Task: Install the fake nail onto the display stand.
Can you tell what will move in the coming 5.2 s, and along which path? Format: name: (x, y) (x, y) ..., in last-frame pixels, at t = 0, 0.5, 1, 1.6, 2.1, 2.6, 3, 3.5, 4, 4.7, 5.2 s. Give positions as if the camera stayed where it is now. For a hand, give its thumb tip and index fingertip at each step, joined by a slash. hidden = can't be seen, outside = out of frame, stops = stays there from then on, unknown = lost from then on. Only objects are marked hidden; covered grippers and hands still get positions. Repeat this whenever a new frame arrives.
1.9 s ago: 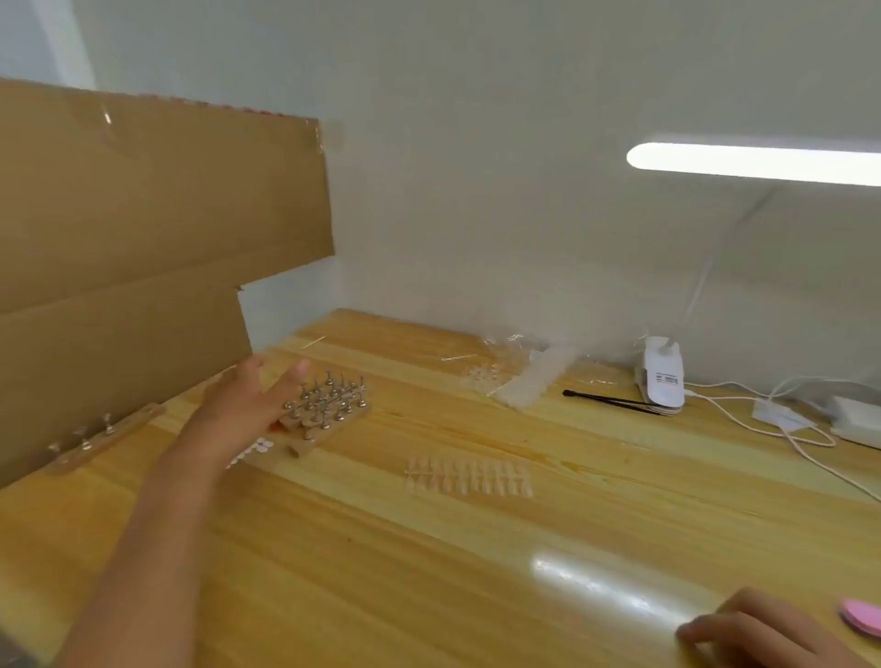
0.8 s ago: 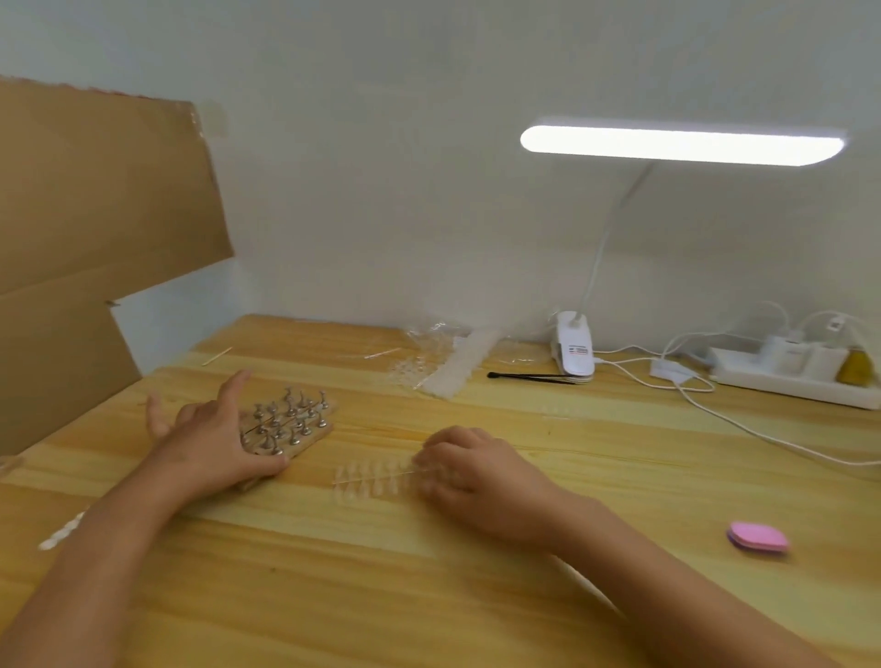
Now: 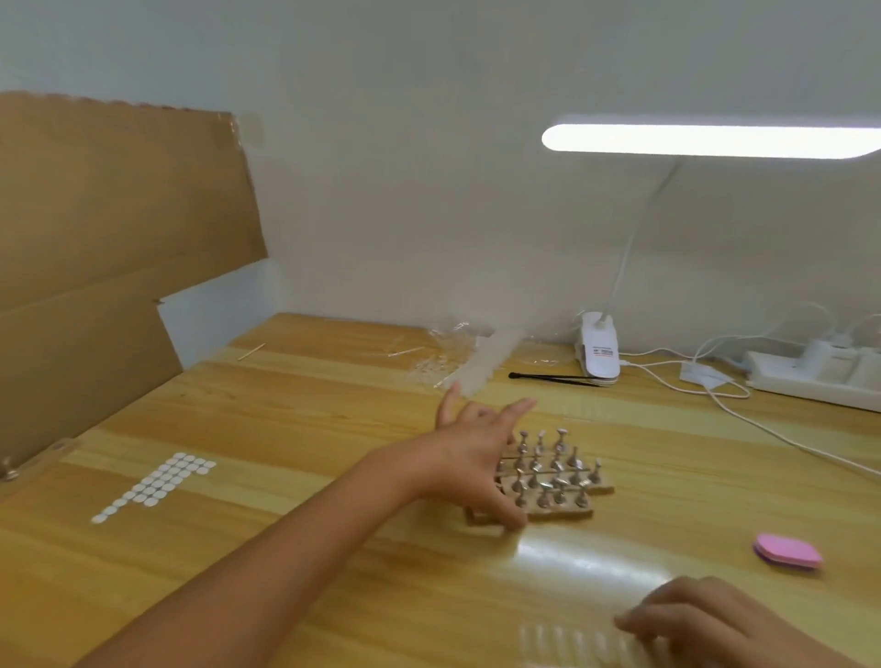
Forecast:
wooden nail display stand with metal pegs: (531, 511) (633, 518) (633, 518) (633, 518) (633, 518) (633, 518) (633, 518) (633, 518) (633, 518) (658, 525) (653, 545)
wooden nail display stand with metal pegs: (555, 486) (661, 495) stops
wooden nail display stand with metal pegs: (534, 467) (639, 472) stops
wooden nail display stand with metal pegs: (530, 452) (628, 455) stops
long clear plastic nail tip strip: (592, 654) (608, 628) (431, 466) (370, 425) stops
red twist tie: hidden hidden (587, 449) (580, 449) (404, 368) (354, 393) stops
short clear sprue of fake nails: hidden hidden hidden hidden hidden hidden hidden hidden hidden (610, 478) (622, 491)
left hand: (534, 522)/(540, 393) (638, 487)/(623, 373) (404, 461)/(418, 452) (591, 453)/(576, 440) (396, 355)/(392, 361) (353, 351)/(357, 348) (554, 482)/(574, 450) (572, 444)/(593, 437) (559, 408)/(556, 406) (580, 483)/(590, 494) (599, 494)/(603, 509)
right hand: outside/(587, 613) (655, 632)/(614, 572) (661, 463)/(642, 424) (737, 462)/(709, 445) (762, 450)/(735, 438) (742, 462)/(723, 455) (748, 465)/(730, 457) (749, 463)/(733, 461) (755, 464)/(741, 462) (748, 498)/(728, 499) (740, 517)/(727, 517)

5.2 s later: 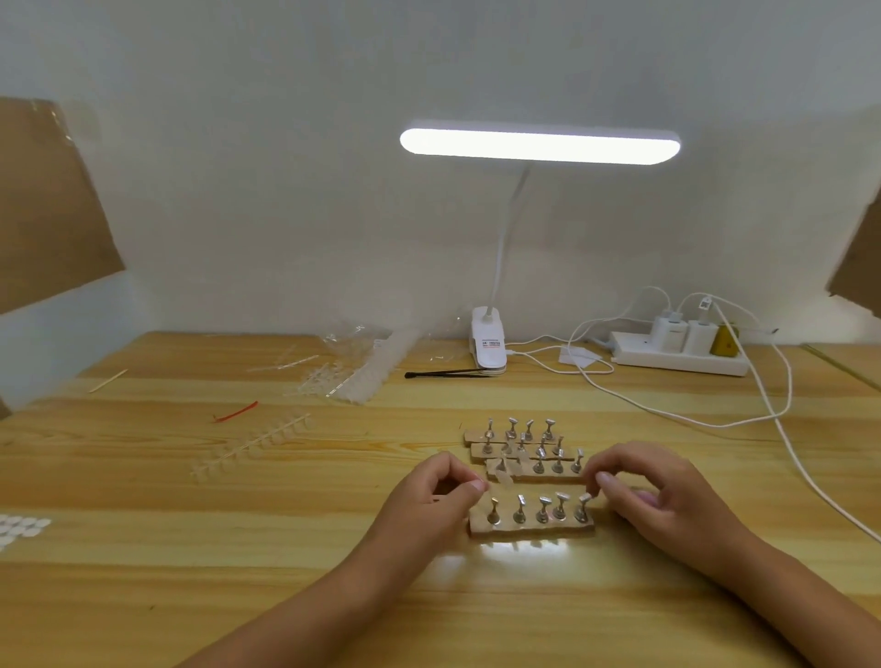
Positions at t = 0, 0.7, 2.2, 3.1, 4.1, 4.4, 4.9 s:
short clear sprue of fake nails: (498, 475) (521, 535) (593, 629) (557, 625) (545, 647) (551, 660) (552, 607)
clear fake nail: hidden hidden (521, 521) (507, 527) (492, 500) stops
clear fake nail: hidden hidden (563, 582) (537, 577) (543, 612) (545, 615) (532, 562)
clear fake nail: hidden hidden (588, 593) (557, 592) (560, 631) (563, 634) (550, 575)
clear fake nail: hidden hidden (615, 609) (577, 607) (578, 647) (580, 653) (568, 589)
clear fake nail: hidden hidden (646, 625) (601, 621) hidden hidden (590, 603)
left hand: (479, 481)/(482, 494) (546, 582)/(533, 538) (535, 585)/(539, 587) (516, 581)/(516, 588) (528, 599)/(522, 620) (523, 601)/(516, 619) (517, 565)/(523, 580)
right hand: (597, 481)/(584, 484) (525, 517)/(500, 522) (524, 523)/(515, 521) (522, 538)/(495, 524) (497, 498)/(492, 490) (496, 504)/(489, 493) (505, 494)/(488, 465)

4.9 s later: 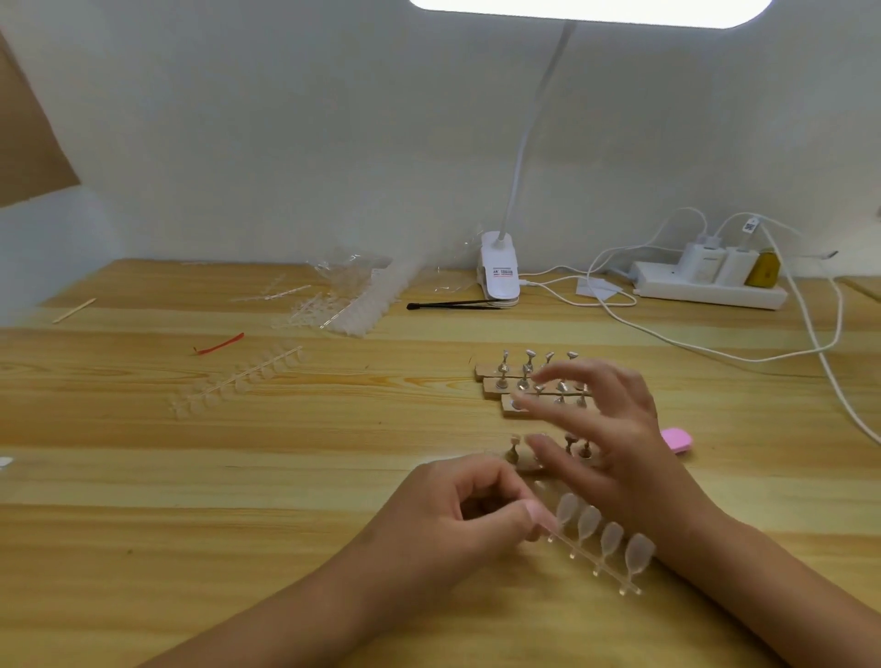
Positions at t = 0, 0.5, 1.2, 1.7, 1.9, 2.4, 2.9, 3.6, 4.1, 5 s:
short clear sprue of fake nails: (592, 556) (558, 499) (569, 503) (575, 507) (593, 548) (596, 557) (600, 591) (607, 614) (591, 562) (564, 488)
clear fake nail: (567, 507) (539, 485) (538, 493) (552, 463) (572, 446) (548, 459) (550, 431) (544, 435) stops
clear fake nail: (589, 521) hidden hidden hidden hidden (593, 522) (603, 563) (609, 583) (590, 526) (541, 485)
clear fake nail: (611, 537) hidden hidden hidden hidden (618, 538) (625, 583) (617, 560) (612, 545) (624, 532)
clear fake nail: (639, 552) hidden hidden hidden hidden (650, 554) (652, 602) (643, 578) (637, 562) (656, 552)
left hand: (549, 510)/(555, 525) (511, 481)/(506, 502) (517, 463)/(519, 489) (530, 486)/(531, 496) (546, 515)/(538, 515) (536, 503)/(536, 516) (554, 531)/(559, 547) (556, 547)/(562, 563) (539, 509)/(539, 526) (508, 446)/(507, 471)
right hand: (530, 431)/(508, 399) (530, 487)/(548, 480) (526, 500)/(537, 489) (549, 462)/(542, 464) (577, 451)/(564, 454) (555, 465)/(525, 448) (555, 440)/(545, 415) (551, 450)/(535, 426) (544, 454)/(530, 419) (528, 492)/(538, 484)

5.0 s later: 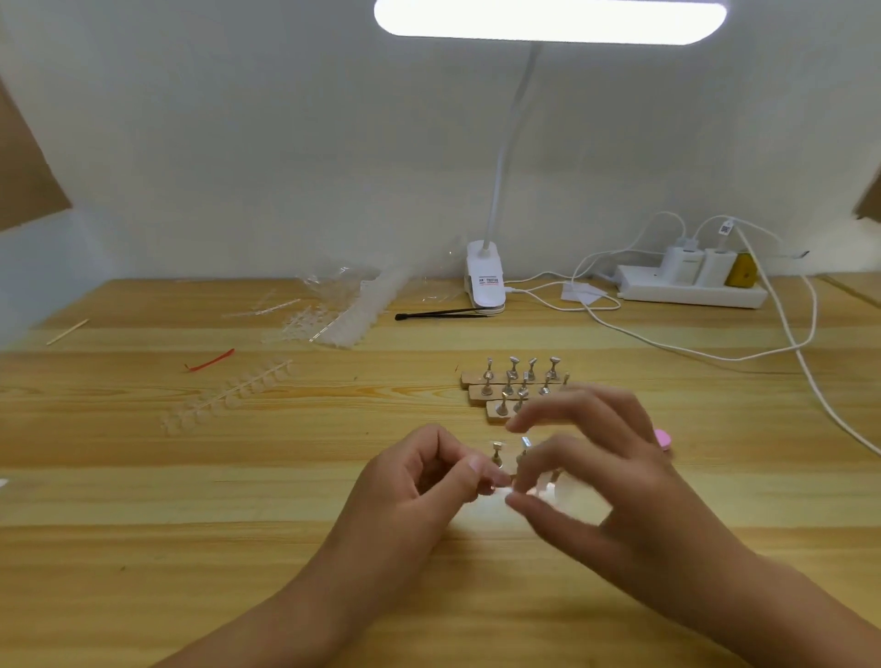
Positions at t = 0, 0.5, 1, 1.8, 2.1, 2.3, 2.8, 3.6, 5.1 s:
short clear sprue of fake nails: (540, 492) (584, 549) (542, 483) (526, 447) (523, 450) (522, 449) (509, 436) (514, 435) (515, 480)
clear fake nail: (518, 489) (563, 425) (551, 450) (533, 487) (532, 486) (532, 486) (533, 491) (553, 429) hidden
clear fake nail: (594, 532) (599, 523) (553, 455) hidden hidden hidden hidden hidden (538, 469)
clear fake nail: (623, 550) (633, 542) (574, 451) (551, 421) (550, 419) (549, 420) (530, 403) (537, 405) (557, 467)
left hand: (486, 453)/(486, 477) (523, 494)/(534, 519) (517, 483)/(546, 498) (509, 472)/(507, 494) (506, 471)/(507, 496) (507, 470)/(508, 493) (501, 463)/(503, 480) (505, 469)/(500, 480) (488, 453)/(480, 479)
right hand: (503, 497)/(515, 488) (572, 444)/(572, 452) (531, 473)/(522, 465) (554, 445)/(541, 447) (550, 451)/(542, 440) (550, 450)/(539, 440) (532, 492)/(514, 449) (552, 443)/(552, 427) (532, 476)/(535, 465)

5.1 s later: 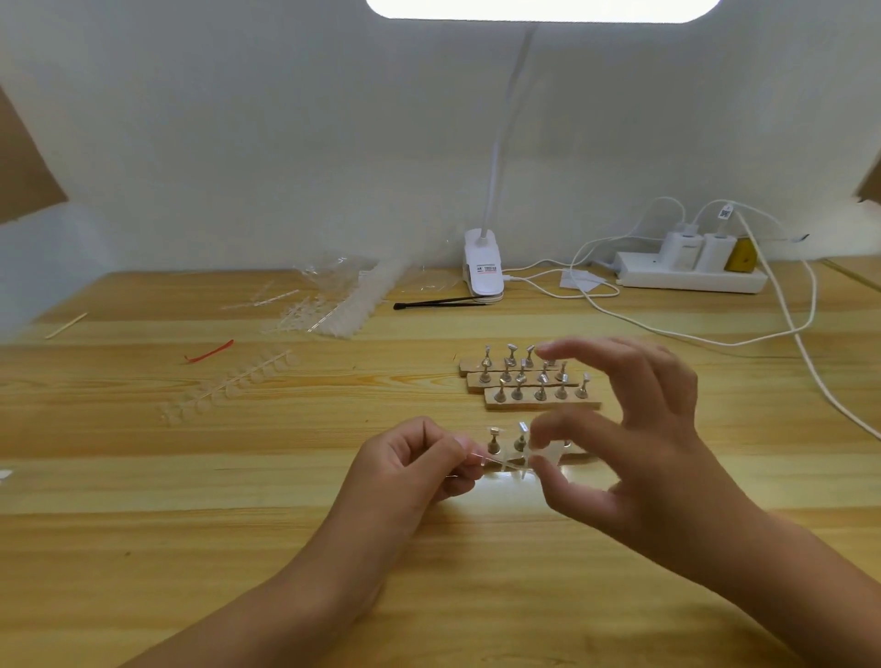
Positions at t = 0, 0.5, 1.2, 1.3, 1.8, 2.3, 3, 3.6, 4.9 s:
short clear sprue of fake nails: (512, 464) (536, 466) (598, 549) (587, 531) (590, 552) (588, 552) (587, 549) (586, 552) (508, 455)
clear fake nail: (534, 453) (563, 423) (532, 443) (527, 446) (580, 378) (564, 406) (567, 421) (569, 421) hidden
clear fake nail: (553, 450) (587, 479) (652, 535) (639, 509) (644, 539) (643, 541) (641, 539) (640, 543) (541, 438)
left hand: (485, 438)/(477, 463) (497, 448)/(497, 457) (530, 493)/(546, 511) (525, 479)/(537, 501) (540, 493)/(540, 528) (542, 496)/(539, 527) (533, 493)/(545, 527) (534, 496)/(549, 526) (451, 422)/(460, 447)
right hand: (529, 460)/(531, 449) (553, 435)/(550, 434) (529, 451)/(520, 434) (529, 460)/(519, 441) (598, 393)/(576, 371) (572, 427)/(556, 399) (565, 432)/(573, 424) (565, 426)/(578, 419) (543, 434)/(547, 434)

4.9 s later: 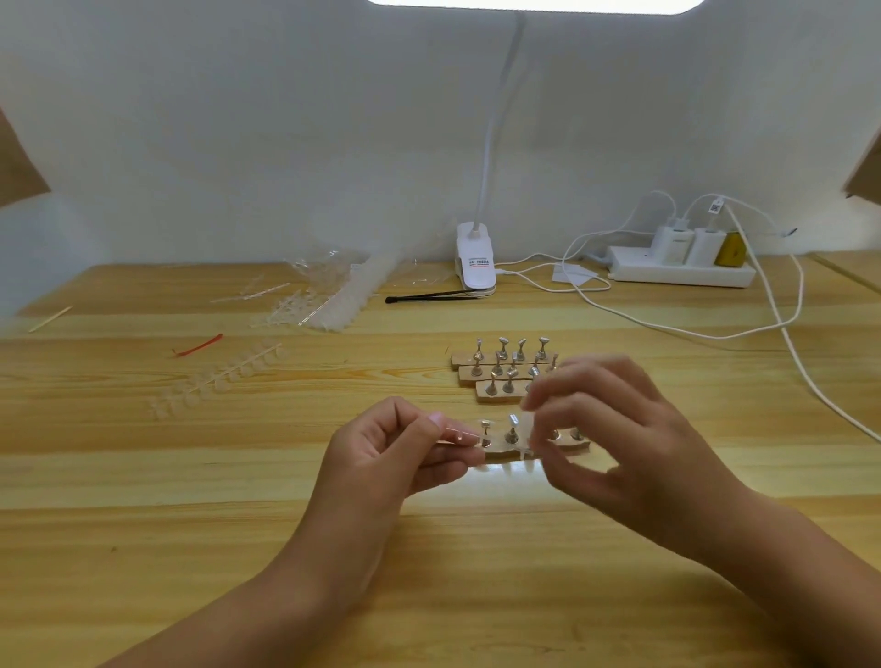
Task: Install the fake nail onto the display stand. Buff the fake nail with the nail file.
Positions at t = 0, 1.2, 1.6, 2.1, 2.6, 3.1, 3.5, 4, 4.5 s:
short clear sprue of fake nails: (497, 446) (502, 479) (228, 281) (325, 360) (336, 379) (349, 402) stops
clear fake nail: (530, 430) (539, 392) (559, 364) (583, 343) (606, 371) (585, 414) (583, 417) (579, 416) (577, 412)
left hand: (441, 414)/(449, 439) (461, 434)/(463, 433) (199, 277)/(208, 282) (302, 355)/(309, 341) (378, 390)/(388, 367) (473, 479)/(478, 404) (474, 480)/(480, 410) (471, 480)/(483, 415) (477, 463)/(486, 434)
right hand: (533, 425)/(537, 426) (544, 425)/(537, 418) (569, 385)/(553, 366) (593, 361)/(578, 333) (602, 394)/(601, 369) (579, 426)/(588, 412) (574, 427)/(578, 414) (574, 422)/(578, 398) (573, 410)/(591, 416)

